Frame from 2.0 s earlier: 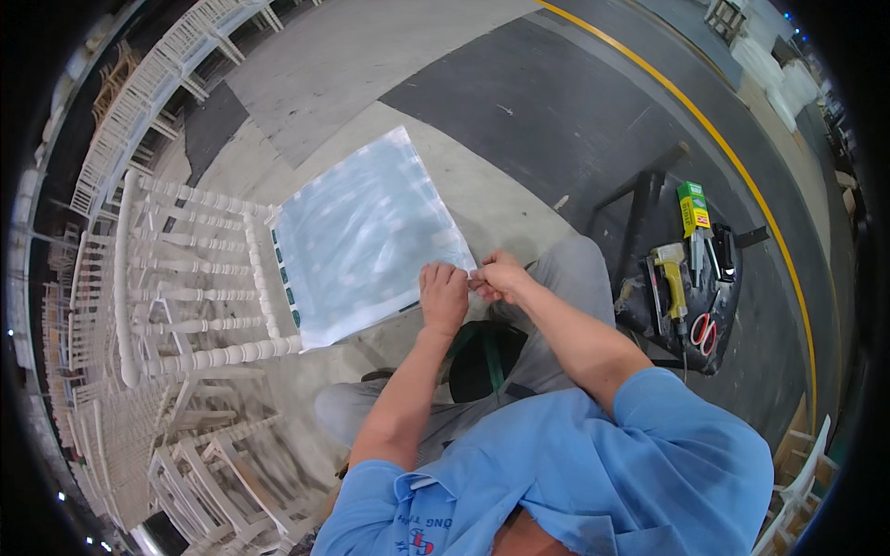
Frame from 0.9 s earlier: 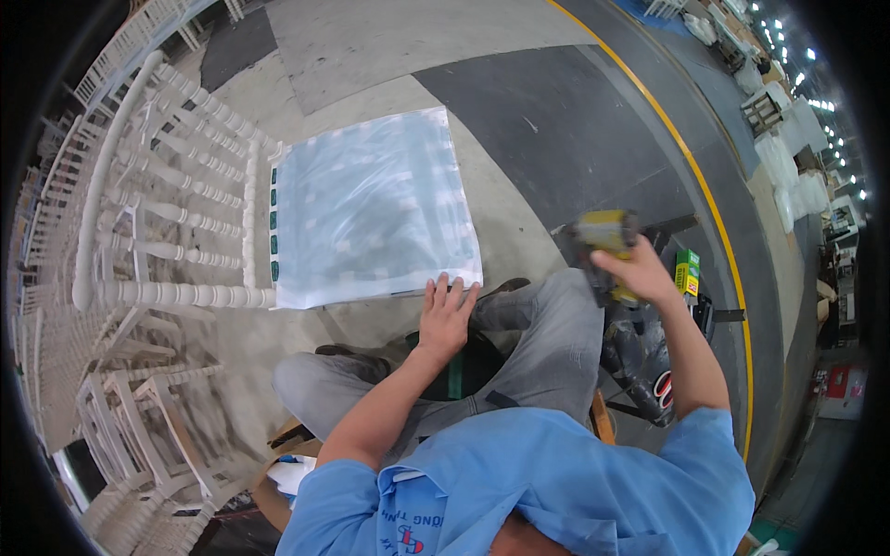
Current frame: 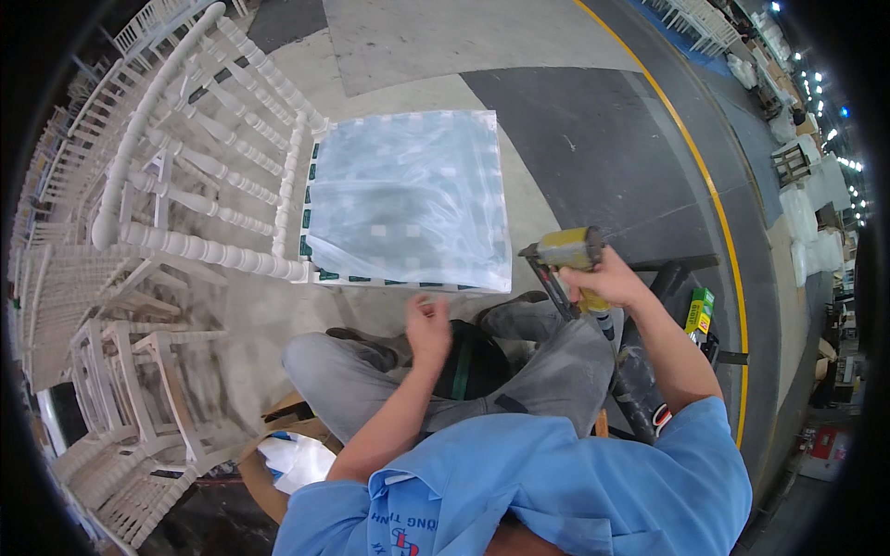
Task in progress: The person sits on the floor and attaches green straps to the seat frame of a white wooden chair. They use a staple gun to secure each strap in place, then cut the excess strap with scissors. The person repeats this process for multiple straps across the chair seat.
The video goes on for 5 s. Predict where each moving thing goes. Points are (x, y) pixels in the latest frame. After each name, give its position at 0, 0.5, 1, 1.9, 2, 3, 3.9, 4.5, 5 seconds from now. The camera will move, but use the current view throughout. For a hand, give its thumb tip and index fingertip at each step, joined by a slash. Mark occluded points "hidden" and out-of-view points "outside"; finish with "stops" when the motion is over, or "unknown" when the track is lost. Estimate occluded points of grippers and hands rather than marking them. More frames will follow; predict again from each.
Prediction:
white spindle-back chair with covered seat: (309, 188) (316, 190) (331, 169) (325, 160) stops
thin white fabric seat cover: (410, 199) (409, 209) (402, 208) (390, 206) (386, 207) (387, 194) (399, 224) (393, 217) (384, 220)
yellow pneumatic staple gun: (570, 267) (574, 287) (524, 289) (386, 279) (383, 281) (346, 260) (303, 234) (291, 221) (393, 189)
left hand: (447, 298)/(432, 291) (345, 261)/(356, 273) (339, 262)/(348, 283) (381, 284)/(378, 291) (379, 285)/(377, 292) (348, 260)/(349, 264) (309, 235)/(307, 243) (299, 234)/(301, 239) (295, 231)/(298, 237)
right hand: (559, 274)/(557, 261) (570, 301)/(567, 282) (523, 307)/(519, 280) (415, 294)/(375, 278) (413, 293)/(377, 278) (376, 273)/(345, 263) (334, 248)/(310, 236) (318, 235)/(312, 225) (398, 183)/(412, 173)

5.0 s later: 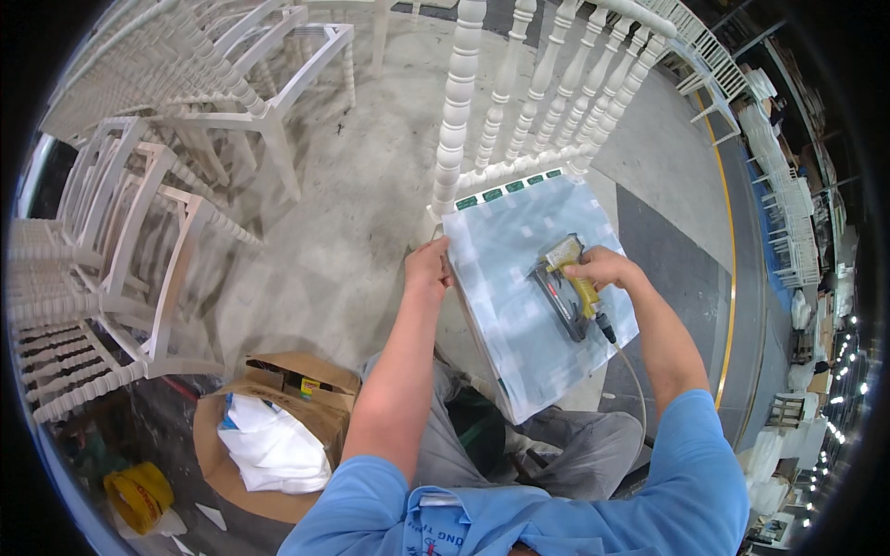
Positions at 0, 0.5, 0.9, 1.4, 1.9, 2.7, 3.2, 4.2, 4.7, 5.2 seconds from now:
white spindle-back chair with covered seat: (517, 195) (517, 195) (517, 195) (517, 195) (517, 195) (517, 195) (517, 195) (517, 195) (539, 183) (766, 236)
thin white fabric seat cover: (528, 292) (525, 293) (524, 296) (526, 297) (535, 293) (529, 291) (543, 285) (543, 285) (612, 288) (745, 311)
yellow pneumatic staple gun: (567, 282) (563, 293) (563, 293) (566, 278) (492, 221) (511, 224) (710, 484) (606, 517) (606, 517) hidden
left hand: (448, 236)/(446, 244) (445, 237)/(445, 243) (443, 235)/(436, 238) (436, 233)/(423, 235) (441, 233)/(436, 235) (434, 230)/(425, 230) (447, 206)/(449, 207) (416, 241)/(398, 225) outside unknown
right hand: (566, 274)/(575, 270) (465, 233)/(446, 231) (455, 229)/(453, 225) (564, 282)/(568, 265) (484, 249)/(475, 219) (497, 245)/(495, 219) (723, 466)/(716, 465) (657, 493)/(663, 489) (592, 410)/(595, 405) (807, 300)/(785, 275)

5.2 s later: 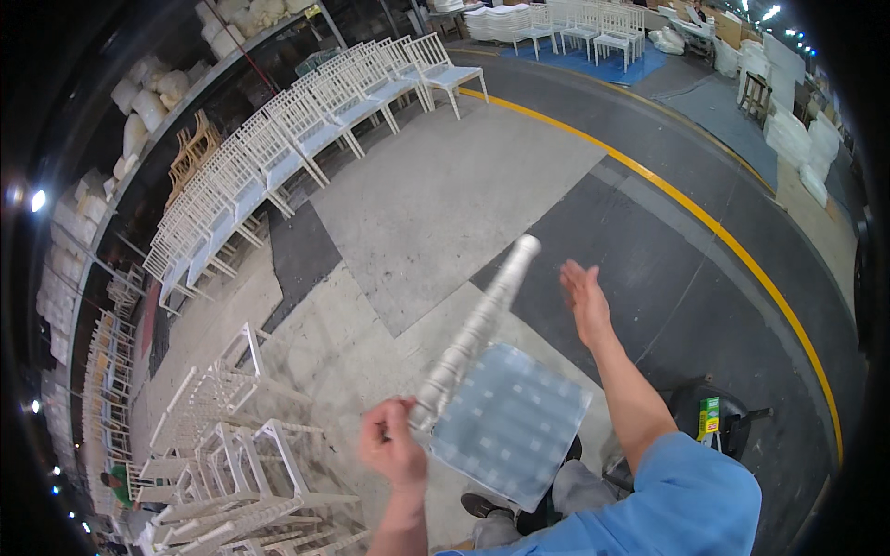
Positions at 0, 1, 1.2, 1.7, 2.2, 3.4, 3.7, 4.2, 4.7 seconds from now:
white spindle-back chair with covered seat: (473, 382) (602, 223) (595, 183) (535, 125) (450, 81) (400, 75) (403, 77) stops
thin white fabric seat cover: (512, 424) (620, 302) (638, 263) (590, 179) (491, 116) (415, 88) (414, 89) (414, 85) (417, 93)
left hand: (392, 406)/(401, 404) (462, 237)/(480, 221) (453, 206)/(468, 180) (429, 127)/(448, 112) (391, 86)/(407, 75) (366, 70)/(371, 69) (369, 70)/(374, 69) stops
right hand: (595, 271)/(565, 273) (756, 114)/(728, 134) (691, 35)/(669, 60) (568, 20)/(570, 33) (467, 7)/(468, 18) (403, 34)/(402, 40) (403, 40)/(403, 46) (401, 51)/(404, 53) (402, 84)/(404, 88)

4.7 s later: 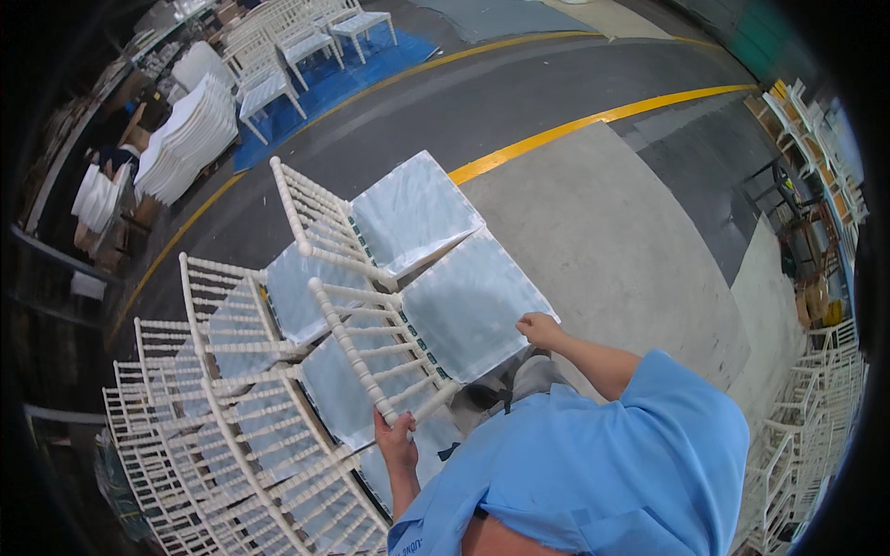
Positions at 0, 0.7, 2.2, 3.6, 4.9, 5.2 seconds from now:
white spindle-back chair with covered seat: (417, 334) (429, 317) hidden hidden hidden hidden
white spindle-back chair frame with open seat: hidden hidden (828, 429) (826, 443) (844, 352) (849, 310)
left hand: (408, 414)/(387, 394) (390, 405)/(374, 385) (791, 288)/(787, 281) (820, 439)/(822, 437) (784, 335)/(779, 337) (794, 307)/(788, 307)
right hand: (512, 324)/(516, 324) (576, 339)/(576, 344) (694, 456)/(687, 457) (819, 452)/(815, 451) (850, 358)/(849, 356) (851, 311)/(849, 310)

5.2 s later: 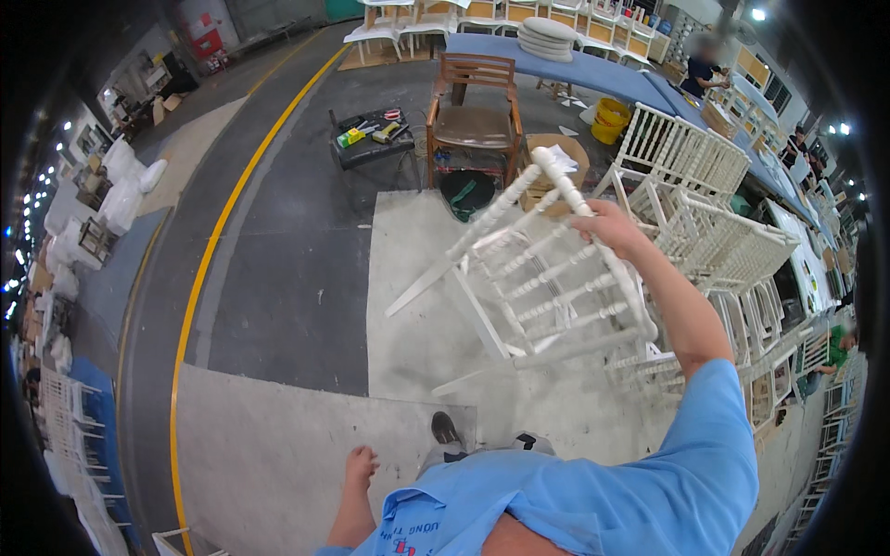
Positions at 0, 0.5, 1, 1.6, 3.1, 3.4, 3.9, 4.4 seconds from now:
white spindle-back chair frame with open seat: (535, 285) (488, 189) (467, 207) (461, 228) (452, 242) (456, 264) (460, 248) (455, 228)
green webbing strap: (466, 193) (466, 193) (466, 193) (466, 193) (466, 193) (462, 207) (462, 214) (436, 143)
left hand: (373, 445)/(373, 443) (471, 217)/(476, 224) (458, 231)/(436, 241) (456, 238)/(439, 261) (471, 197)/(467, 208) (464, 187)/(460, 200) (460, 187)/(455, 198) (449, 194)/(450, 206)
right hand: (572, 226)/(571, 222) (448, 210)/(445, 194) (508, 142)/(496, 134) (585, 186)/(587, 197) (449, 143)/(445, 149) (453, 191)/(454, 196) (454, 198)/(454, 202) (437, 135)/(435, 138)

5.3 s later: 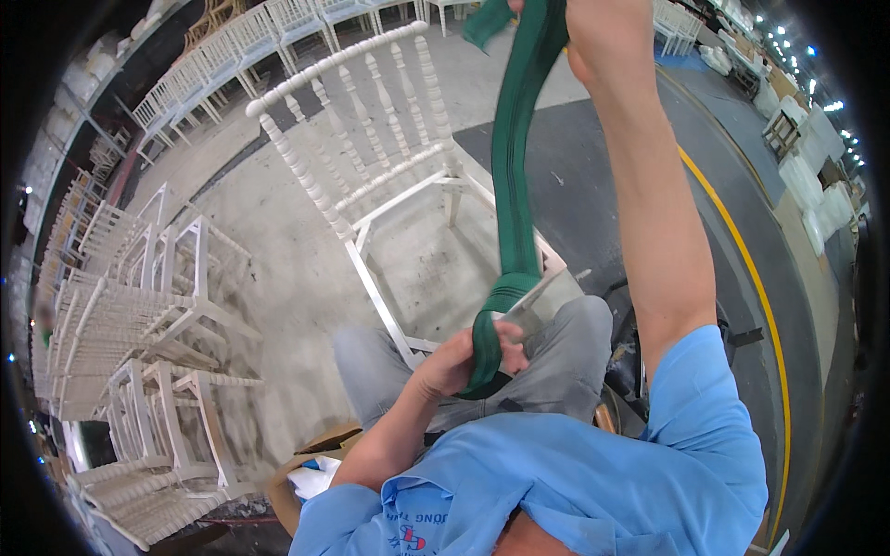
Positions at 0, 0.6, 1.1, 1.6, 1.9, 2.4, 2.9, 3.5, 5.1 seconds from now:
green webbing strap: (515, 208) (575, 187) (448, 306) (440, 319) (460, 332) (460, 338) (454, 335) (428, 298) (418, 302)
left hand: (490, 347)/(513, 336) (523, 394)/(520, 385) (406, 273)/(422, 263) (424, 291)/(439, 286) (467, 337)/(479, 330) (432, 316)/(435, 317) (423, 308)/(425, 309) (384, 252)/(380, 250) (383, 242)/(374, 229)
right hand: outside (561, 25)/(563, 17) (447, 285)/(445, 272) (498, 373)/(484, 357) (459, 309)/(452, 307) (459, 319)/(459, 313) (442, 306)/(437, 298) (394, 242)/(393, 240) (415, 213)/(417, 216)

